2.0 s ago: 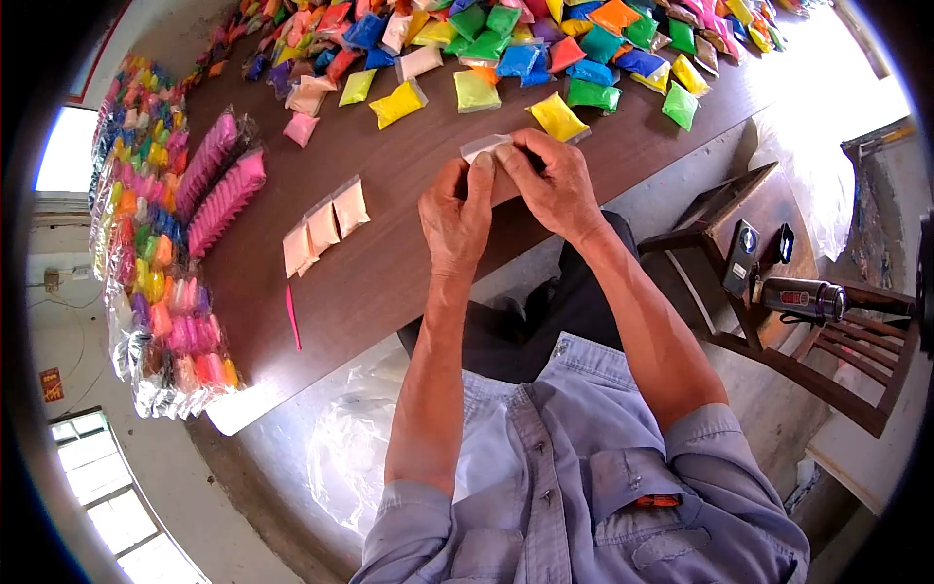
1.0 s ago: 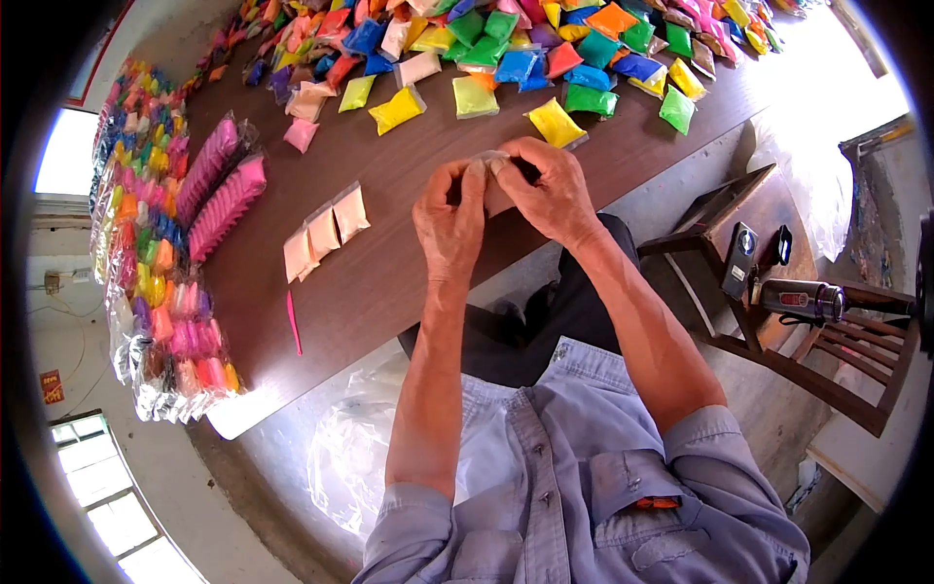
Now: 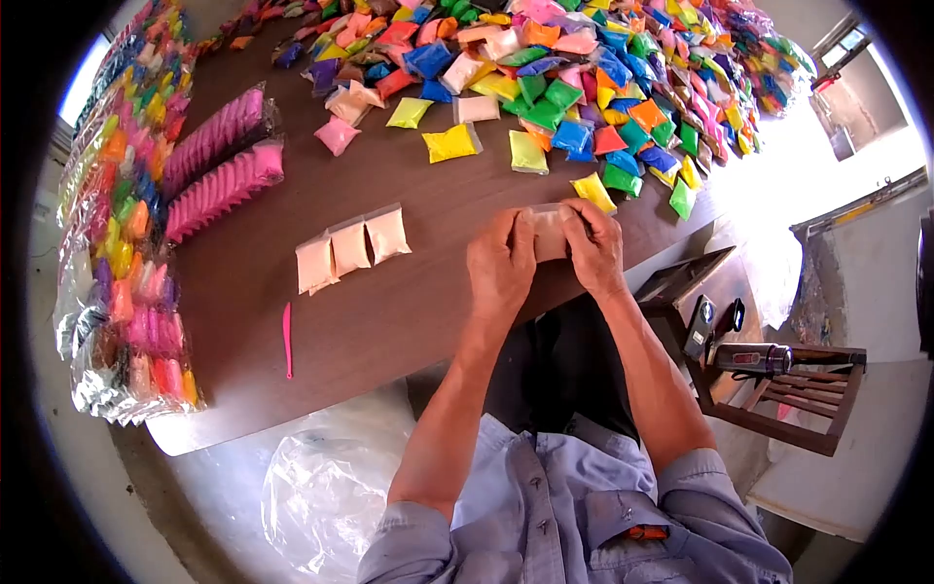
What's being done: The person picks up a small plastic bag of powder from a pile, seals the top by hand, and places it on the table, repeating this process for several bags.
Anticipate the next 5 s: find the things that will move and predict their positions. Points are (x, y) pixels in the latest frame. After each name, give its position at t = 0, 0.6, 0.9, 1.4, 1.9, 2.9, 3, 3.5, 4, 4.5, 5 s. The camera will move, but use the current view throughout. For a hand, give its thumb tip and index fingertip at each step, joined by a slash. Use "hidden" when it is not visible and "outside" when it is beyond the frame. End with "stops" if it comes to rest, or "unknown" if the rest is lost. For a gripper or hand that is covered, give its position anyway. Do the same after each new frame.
pale peach powder bag: (547, 232) (542, 214) (530, 203) (530, 204) (539, 215) (539, 233) (537, 234) (540, 238) (540, 235) (538, 229) (538, 224)
left hand: (525, 215)/(525, 213) (541, 220)/(527, 212) (534, 212)/(517, 212) (531, 212)/(518, 205) (544, 222)/(534, 226) (532, 222)/(533, 224) (526, 223)/(528, 222) (522, 222)/(526, 226) (532, 219)/(527, 232) (536, 223)/(527, 239) (536, 227)/(528, 236)
right hand: (561, 214)/(558, 212) (557, 192)/(549, 202) (545, 191)/(540, 206) (549, 193)/(536, 198) (557, 209)/(546, 212) (557, 226)/(556, 221) (561, 223)/(558, 220) (559, 225)/(558, 224) (560, 220)/(560, 215) (559, 220)/(557, 214) (563, 212)/(558, 218)

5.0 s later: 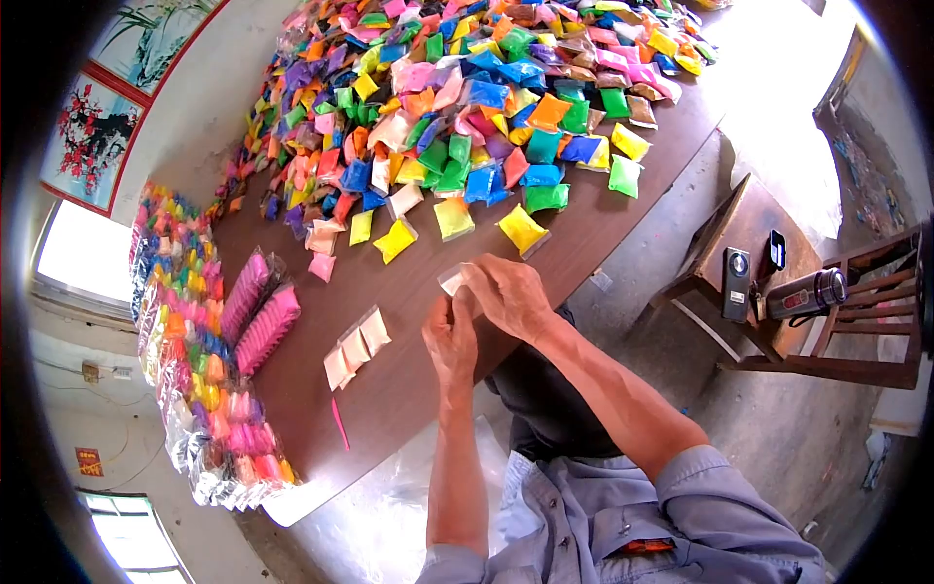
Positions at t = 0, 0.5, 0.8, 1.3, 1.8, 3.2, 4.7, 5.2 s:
pale peach powder bag: (460, 288) (459, 283) (462, 278) (461, 282) (461, 288) (468, 305) (473, 321) (481, 321)
left hand: (460, 290)/(466, 296) (461, 291)/(466, 296) (465, 291)/(469, 290) (453, 292)/(461, 293) (450, 291)/(458, 292) (454, 294)/(457, 289) (336, 427)/(328, 428) (331, 436)/(329, 433)
right hand: (468, 272)/(475, 274) (468, 271)/(474, 270) (470, 268)/(475, 261) (468, 274)/(474, 264) (471, 280)/(472, 270) (471, 285)/(472, 281) (476, 338)/(473, 324) (496, 344)/(492, 331)

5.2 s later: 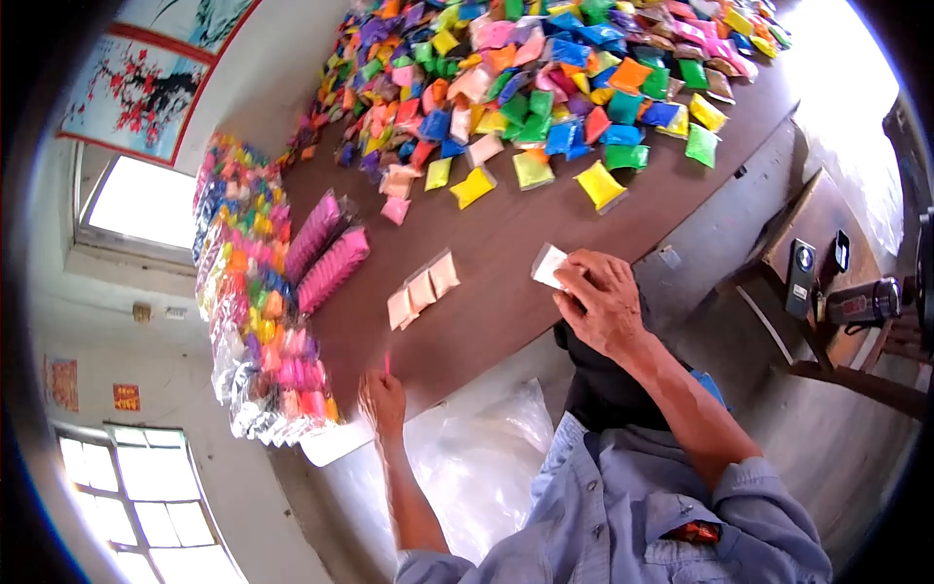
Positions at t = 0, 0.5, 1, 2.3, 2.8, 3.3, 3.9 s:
pink plastic knife: (387, 371) (561, 279) (577, 261) (537, 276) (541, 273) (545, 284) (555, 294)
left hand: (383, 377)/(382, 374) (547, 294)/(543, 290) (549, 277)/(546, 276) (525, 287)/(522, 289) (529, 286)/(525, 288) (530, 301)/(529, 303) (546, 309)/(543, 309)
right hand: (565, 295)/(564, 279) (570, 312)/(567, 289) (576, 313)/(573, 288) (578, 306)/(573, 293) stops

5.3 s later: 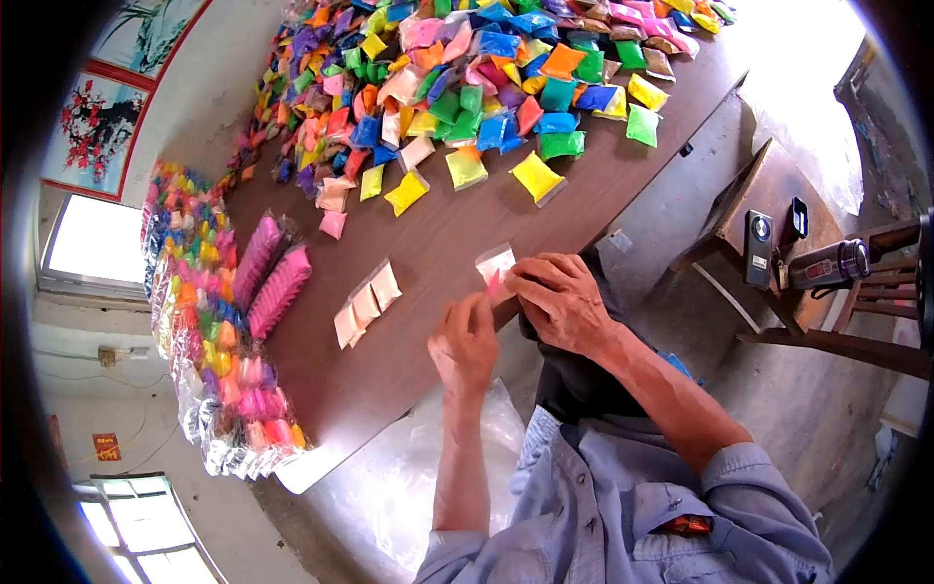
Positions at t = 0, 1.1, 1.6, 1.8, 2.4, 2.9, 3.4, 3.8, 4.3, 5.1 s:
pale peach powder bag: (498, 272) (498, 277) (498, 279) (491, 280) (498, 282) (505, 282) (383, 301) (353, 309) (357, 307) (361, 306)
pink plastic knife: (490, 289) (472, 256) (400, 313) (329, 365) (319, 379) stops
left hand: (485, 300)/(480, 298) (467, 263)/(464, 260) (398, 325)/(395, 324) (329, 371)/(329, 372) (318, 387)/(319, 388) stops
right hand: (527, 298)/(513, 283) (533, 294)/(517, 281) (530, 294)/(513, 280) (507, 305)/(490, 274) (502, 322)/(484, 283) (516, 310)/(490, 287) (385, 316)/(362, 305) (354, 323)/(339, 313) (358, 325)/(341, 317) (458, 315)/(449, 302)

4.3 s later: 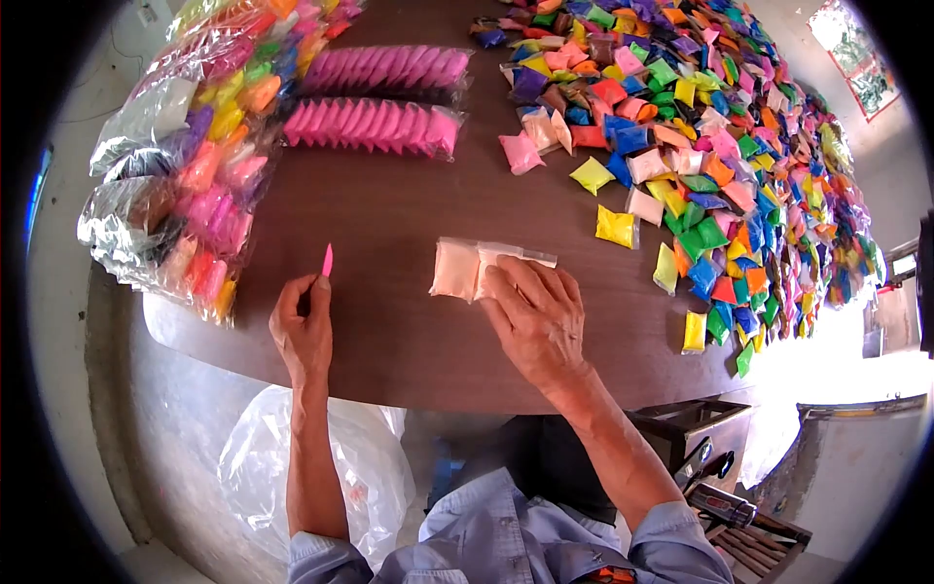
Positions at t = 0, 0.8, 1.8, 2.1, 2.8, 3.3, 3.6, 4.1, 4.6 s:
pale peach powder bag: hidden hidden hidden hidden hidden hidden hidden (777, 223) (763, 285)
right hand: (492, 297)/(493, 275) (596, 384)/(603, 370) (633, 355)/(640, 344) (686, 323)/(692, 312) (756, 251)/(758, 241) (745, 230)/(745, 217) (745, 220)/(747, 214) (783, 232)/(780, 230) (775, 293)/(772, 276)

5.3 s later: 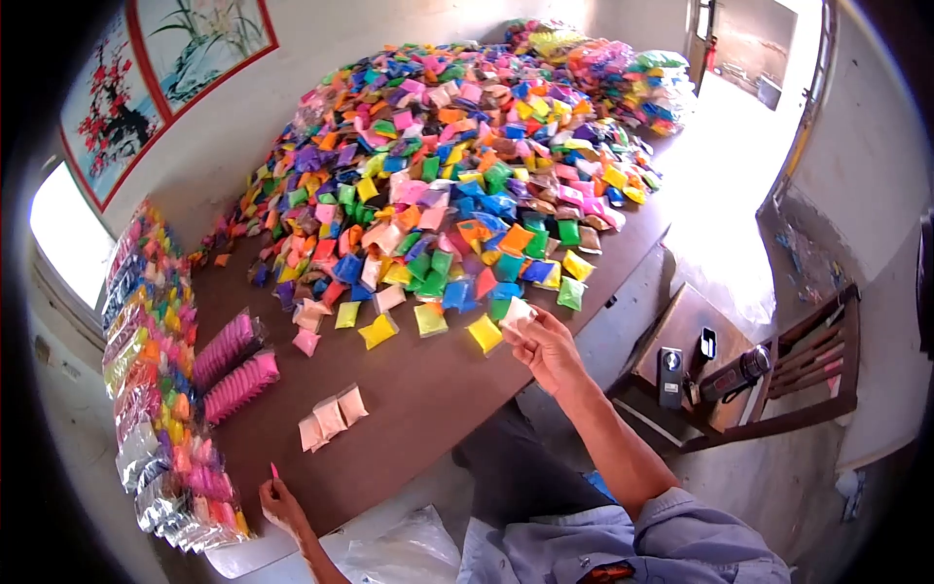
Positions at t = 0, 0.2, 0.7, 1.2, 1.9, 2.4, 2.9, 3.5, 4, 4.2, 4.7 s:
pink plastic knife: (276, 476) (275, 476) (283, 488) (293, 500) stops
pale peach powder bag: (518, 318) (531, 349) (499, 426) (491, 436) (470, 446) (437, 397) (428, 374) stops
left hand: (273, 479)/(272, 479) (273, 479)/(271, 479) (281, 491)/(277, 491) (411, 486)/(412, 489) (459, 451)/(461, 457) (421, 391)/(437, 406) (413, 378)/(414, 384) (416, 378)/(416, 390) (424, 378)/(428, 391) stops
right hand: (520, 324)/(522, 308) (539, 354)/(530, 350) (500, 425)/(493, 411) (487, 440)/(488, 425) (481, 451)/(475, 437) (438, 392)/(438, 384) (430, 375)/(439, 379) (431, 376)/(435, 375) (434, 372)/(439, 373) (431, 373)/(438, 376) (438, 365)/(440, 368)

